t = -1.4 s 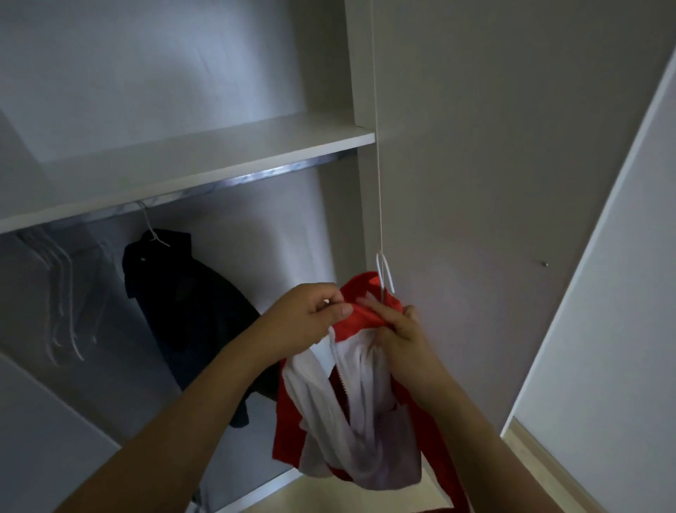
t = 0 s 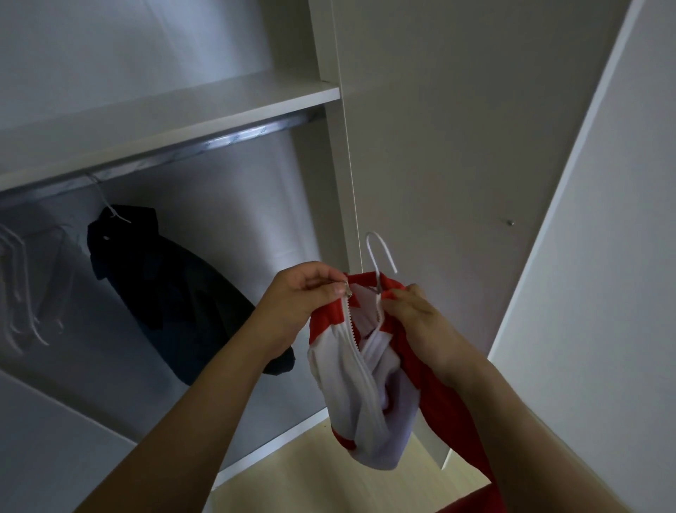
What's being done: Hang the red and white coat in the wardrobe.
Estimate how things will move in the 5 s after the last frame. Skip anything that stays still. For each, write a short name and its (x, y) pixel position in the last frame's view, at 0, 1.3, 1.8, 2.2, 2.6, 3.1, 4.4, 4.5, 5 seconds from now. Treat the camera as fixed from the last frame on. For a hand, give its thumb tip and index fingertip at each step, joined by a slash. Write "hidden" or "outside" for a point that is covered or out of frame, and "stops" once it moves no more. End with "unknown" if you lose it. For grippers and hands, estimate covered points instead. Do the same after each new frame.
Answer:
red and white jacket: (375, 381) (382, 393) (378, 381) (379, 376) (362, 363) (368, 370) (342, 369) (340, 369) (331, 379)
white wire hanger: (379, 291) (373, 292) (386, 277) (389, 267) (373, 260) (369, 265) (355, 285) (349, 286) (327, 274)
left hand: (341, 287)/(346, 283) (362, 308)/(365, 306) (360, 312)/(365, 306) (354, 319)/(353, 326) (320, 283)/(324, 281) (353, 308)/(346, 316) (312, 260)/(320, 267) (312, 261)/(320, 267) (308, 267)/(316, 271)
right hand: (381, 298)/(373, 306) (371, 311)/(369, 330) (372, 299)/(366, 310) (367, 284)/(364, 295) (352, 277)/(345, 288) (357, 282)/(345, 298) (337, 324)/(337, 329) (333, 325)/(332, 328) (321, 314)/(316, 318)

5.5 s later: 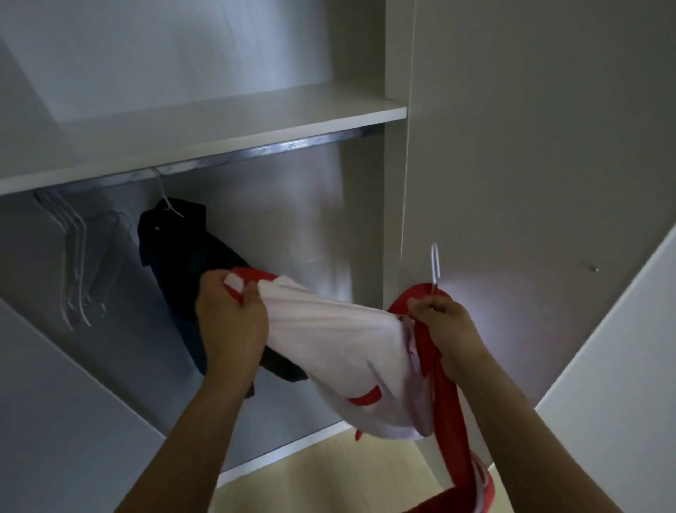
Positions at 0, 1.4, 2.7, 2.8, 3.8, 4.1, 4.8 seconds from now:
red and white jacket: (370, 360) (345, 332) (294, 304) (300, 304) (257, 263) (257, 276) (243, 262)
white wire hanger: (434, 283) (331, 207) (296, 231) (292, 229) (201, 200) (208, 203) (210, 201)
left hand: (256, 282)/(240, 272) (337, 292)/(331, 300) (284, 283)/(284, 288) (289, 272)/(291, 277) (240, 230)/(241, 227) (260, 251)/(251, 250) (213, 247)/(188, 235)
right hand: (409, 306)/(409, 314) (336, 210)/(335, 216) (308, 235)/(303, 235) (307, 225)/(307, 225) (256, 213)/(262, 219) (256, 218)/(261, 225) (236, 243)/(235, 245)

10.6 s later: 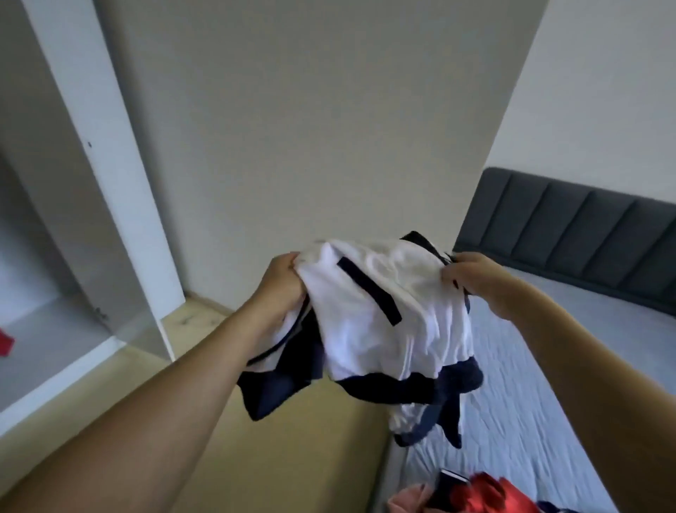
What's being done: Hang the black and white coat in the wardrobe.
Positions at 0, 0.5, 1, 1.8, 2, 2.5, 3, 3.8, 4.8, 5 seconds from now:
black and white jacket: (375, 328) (171, 267) (33, 211) outside outside outside outside outside outside outside
left hand: (322, 266)/(323, 275) (126, 183)/(120, 161) outside outside outside outside outside outside outside outside
right hand: (442, 283)/(438, 282) (222, 208)/(201, 202) (36, 173)/(28, 172) outside outside outside outside outside outside outside

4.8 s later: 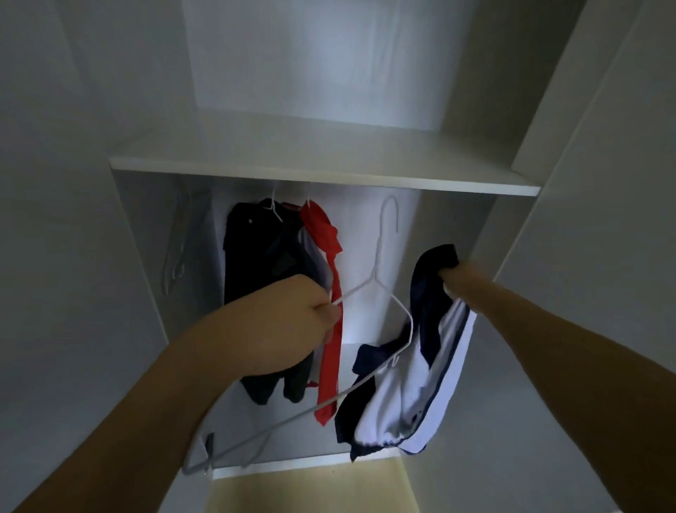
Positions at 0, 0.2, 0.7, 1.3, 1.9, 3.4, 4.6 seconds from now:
black and white jacket: (417, 365) (452, 367) (500, 376) (578, 393) (598, 412) (577, 388) (584, 504)
white wire hanger: (354, 338) (408, 354) (487, 333) (588, 242) outside outside outside
left hand: (336, 297)/(327, 327) (382, 309)/(368, 341) (445, 301)/(434, 325) (403, 297)/(408, 283) (491, 210)/(483, 217) (563, 435)/(535, 379) (454, 359)/(461, 340)
right hand: (443, 273)/(443, 283) (467, 263)/(479, 268) (511, 258)/(502, 260) (643, 194)/(661, 240) outside outside outside

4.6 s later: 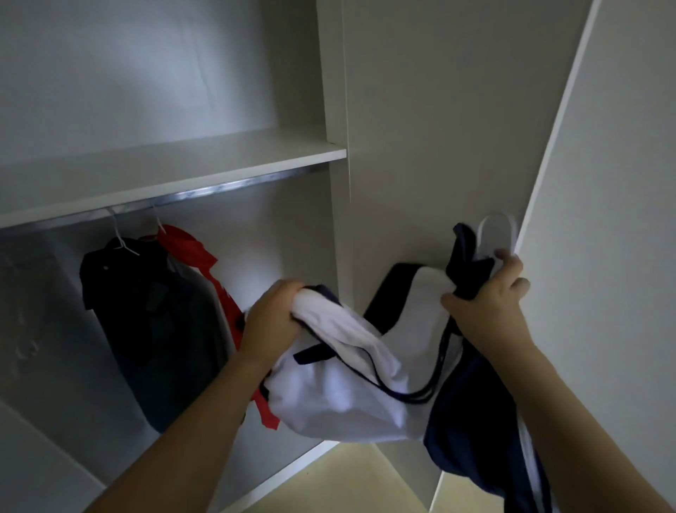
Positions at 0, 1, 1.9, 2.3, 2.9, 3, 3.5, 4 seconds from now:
black and white jacket: (412, 370) (389, 357) (388, 383) (393, 391) (394, 386) (393, 384) (384, 388) (384, 398)
white wire hanger: (486, 238) (441, 274) (428, 298) (425, 307) (435, 289) (447, 300) (420, 288) (423, 294)
left hand: (301, 309)/(308, 292) (332, 296)/(325, 296) (381, 293)/(379, 304) (393, 284)/(387, 293) (375, 309)/(371, 317) (375, 304)/(364, 315) (375, 308)/(361, 321) (344, 338)/(348, 325)
right hand: (451, 296)/(488, 259) (411, 327)/(410, 319) (407, 336)/(400, 342) (398, 332)/(390, 344) (421, 326)/(407, 331) (422, 338)/(419, 323) (381, 336)/(388, 341) (410, 317)/(400, 338)

